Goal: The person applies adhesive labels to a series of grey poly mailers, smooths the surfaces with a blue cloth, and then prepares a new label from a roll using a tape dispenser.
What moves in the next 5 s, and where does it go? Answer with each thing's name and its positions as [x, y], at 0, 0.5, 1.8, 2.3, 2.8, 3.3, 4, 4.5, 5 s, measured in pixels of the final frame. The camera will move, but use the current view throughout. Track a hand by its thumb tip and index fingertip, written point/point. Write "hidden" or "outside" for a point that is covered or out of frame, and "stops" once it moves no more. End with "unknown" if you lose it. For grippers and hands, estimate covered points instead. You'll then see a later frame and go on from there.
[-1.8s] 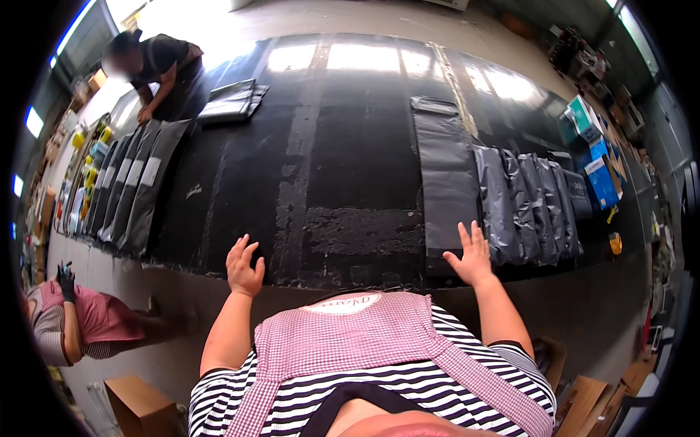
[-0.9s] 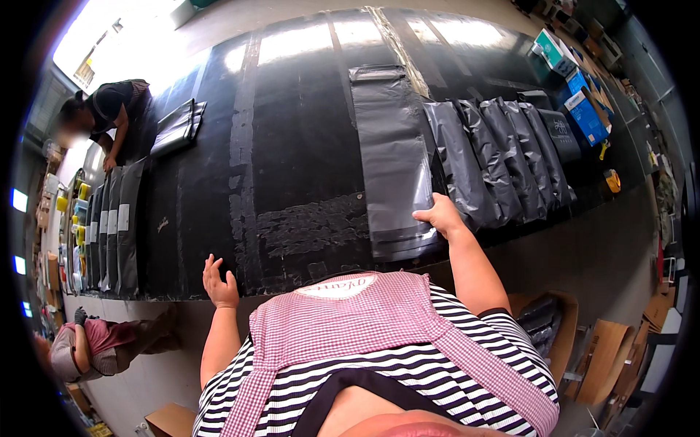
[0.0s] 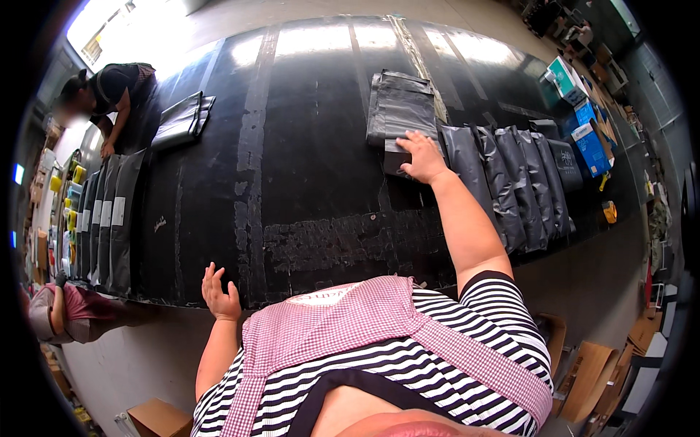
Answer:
stack of flat grey poly mailers: [401, 118] [402, 107] [375, 91] stops
left hand: [229, 284]/[222, 270] [231, 286]/[222, 271] [228, 280]/[220, 266] [237, 284]/[229, 270] [239, 276]/[229, 263] [252, 278]/[233, 255] [284, 289]/[269, 274] [288, 355]/[283, 337] [205, 358]/[201, 343]
right hand: [405, 163]/[402, 137] [401, 128]/[401, 124] [369, 131]/[365, 115] [377, 261]/[371, 254] [331, 282]/[324, 276] [287, 344]/[280, 335] [412, 358]/[411, 348] [370, 352]/[368, 337] [244, 332]/[239, 320]

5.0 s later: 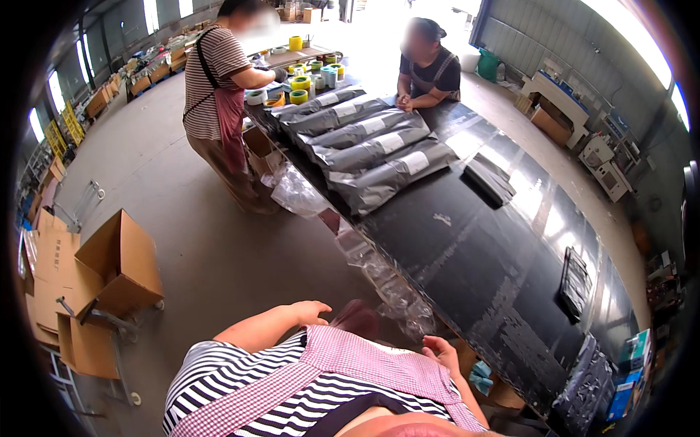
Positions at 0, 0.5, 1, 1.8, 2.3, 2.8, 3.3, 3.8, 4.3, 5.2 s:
label roll with blue backing: [318, 81] [318, 81] [318, 81] [350, 84] [338, 99] [334, 104] [334, 106] [337, 118] [353, 159] [431, 248]
left hand: [326, 325]/[330, 310] [296, 209]/[299, 196] [315, 91]/[318, 89] [346, 79]/[345, 81] [338, 95]/[337, 100] [334, 99]/[337, 106] [335, 101]/[337, 109] [327, 123]/[339, 119] [347, 170]/[361, 169] [421, 260]/[433, 257]
right hand: [423, 350]/[425, 339] [396, 199]/[409, 189] [385, 195]/[410, 194] [369, 199]/[403, 192] [344, 114]/[364, 112] [328, 110]/[342, 109] [328, 112]/[343, 109] [337, 122]/[349, 122] [338, 170]/[359, 164] [430, 258]/[442, 254]

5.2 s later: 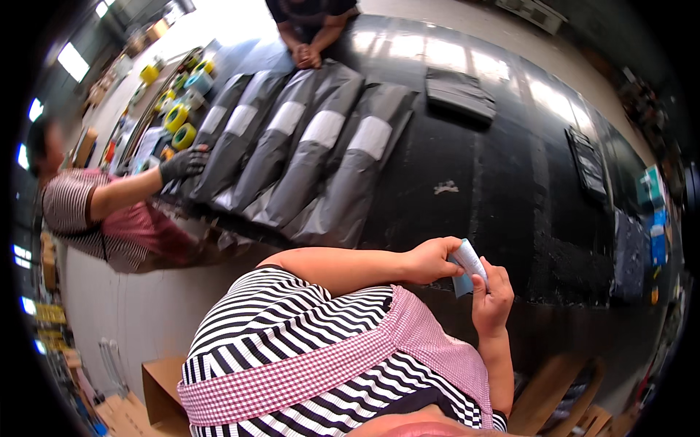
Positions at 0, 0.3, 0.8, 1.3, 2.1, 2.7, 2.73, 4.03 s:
label roll with blue backing: [469, 261] [536, 275] [587, 310] [598, 321] [612, 297] stops
white shipping label: hidden hidden [591, 312] [613, 327] [641, 266] [621, 239] [621, 239] [613, 238]
left hand: [462, 275]/[469, 256] [528, 273]/[530, 266] [580, 315]/[583, 311] [590, 320]/[595, 317] [606, 298]/[608, 294] stops
right hand: [475, 275]/[484, 260] [531, 289]/[552, 275] [587, 322]/[592, 319] [617, 331]/[611, 331] [636, 277]/[640, 271] [618, 248]/[620, 241] [618, 248]/[620, 241] [606, 256]/[608, 238]

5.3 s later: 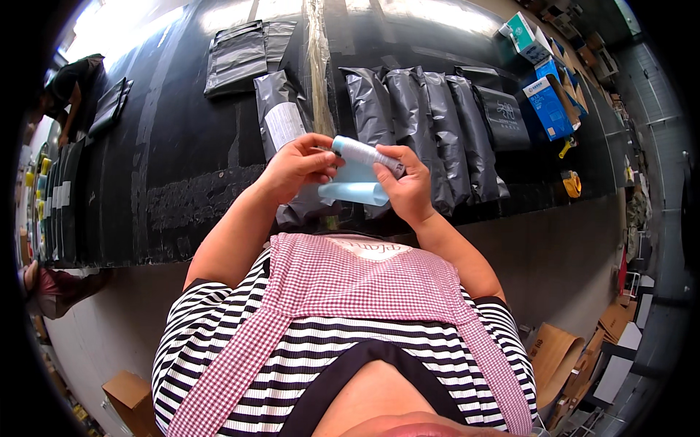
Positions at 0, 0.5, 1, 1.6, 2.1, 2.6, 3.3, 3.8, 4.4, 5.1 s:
label roll with blue backing: [366, 156] [373, 141] [350, 153] [330, 156] [325, 153] [327, 171] [394, 202] [391, 201] [394, 207] [378, 156]
white shipping label: hidden hidden hidden [345, 144] [344, 146] [385, 117] [382, 116] [373, 123] [369, 121] [375, 115]
left hand: [332, 154]/[335, 146] [342, 158]/[340, 138] [336, 145]/[338, 135] [322, 151]/[339, 138] [338, 155]/[341, 144] [339, 169]/[337, 161] [393, 223]/[386, 216] [394, 222]/[390, 216] [396, 225]/[392, 214] [381, 146]/[385, 144]
right hand: [375, 168]/[379, 151] [379, 157]/[387, 139] [363, 177]/[357, 149] [378, 139]/[361, 113] [347, 164]/[351, 142] [402, 103]/[398, 109] [388, 137]/[383, 122] [380, 145]/[375, 131] [357, 134]/[353, 110] [414, 184]/[408, 168]

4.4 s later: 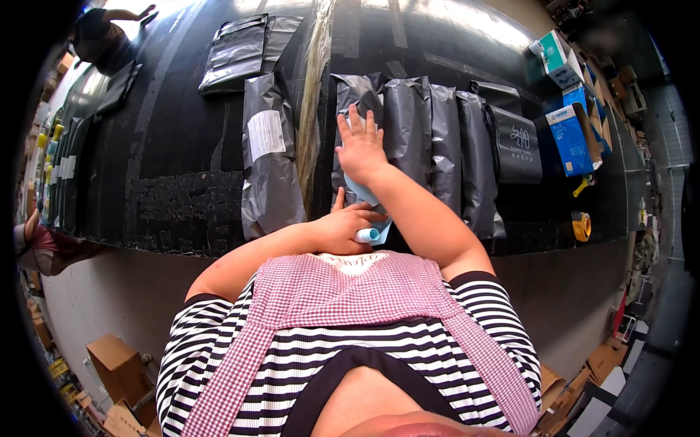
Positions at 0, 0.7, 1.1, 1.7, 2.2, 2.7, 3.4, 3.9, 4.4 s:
label roll with blue backing: [370, 233] [343, 186] [358, 188] [348, 171] [378, 166] [325, 194] [277, 168] [336, 155] [384, 171]
white shipping label: hidden hidden [371, 190] [354, 182] [413, 175] [458, 100] [411, 157] [419, 158] [419, 158]
left hand: [368, 253]/[367, 239] [348, 174]/[359, 168] [357, 180]/[374, 163] [350, 170]/[366, 156] [402, 182]/[403, 167] [323, 181]/[324, 169] [268, 161]/[274, 136] [330, 146]/[335, 130] [390, 169]/[398, 151]
right hand: [344, 147]/[342, 121] [380, 221]/[369, 206] [404, 174]/[397, 141] [358, 209]/[368, 173] [410, 176]/[408, 166] [453, 121]/[450, 107] [411, 187]/[408, 171] [400, 230]/[389, 222] [439, 158]/[428, 132]

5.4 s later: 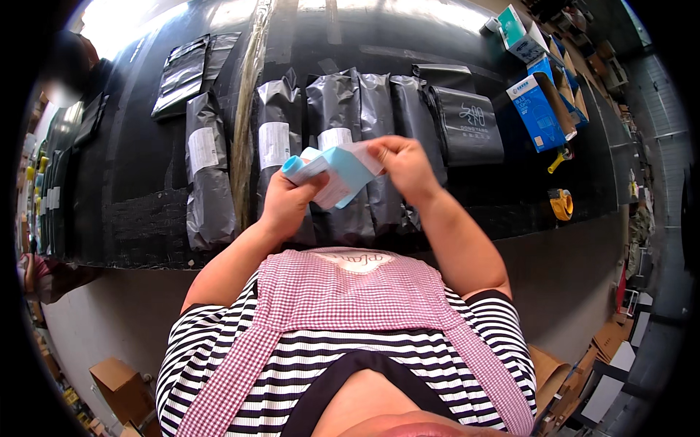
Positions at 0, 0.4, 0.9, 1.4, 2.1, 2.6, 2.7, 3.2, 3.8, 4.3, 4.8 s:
label roll with blue backing: [317, 178] [285, 170] [321, 154] [312, 161] [311, 162] [308, 156] [302, 151] [340, 152] [338, 163] [340, 163] [349, 163]
filled grey poly mailer: [380, 131] [380, 131] [380, 131] [392, 143] [387, 154] [376, 154] [373, 149] [378, 137] stops
white shipping label: [366, 158] [435, 88] [384, 115] [379, 131] [374, 136] [371, 140] [366, 130] [377, 124] stops
left hand: [323, 178]/[324, 171] [281, 159]/[284, 151] [312, 143]/[317, 137] [301, 151]/[304, 141] [302, 152]/[305, 142] [296, 146]/[301, 138] [292, 139]/[298, 132] [339, 156]/[341, 136] [335, 162]/[340, 143] [357, 175]/[361, 161] [366, 169]/[366, 165]
right hand: [368, 147]/[359, 149] [453, 95]/[446, 90] [392, 131]/[392, 111] [383, 153]/[378, 133] [371, 150]/[368, 130] [360, 180]/[355, 149] [357, 171]/[351, 143] [377, 161]/[365, 136] [380, 180]/[379, 138] [378, 171]/[375, 152] [392, 158]/[379, 149]

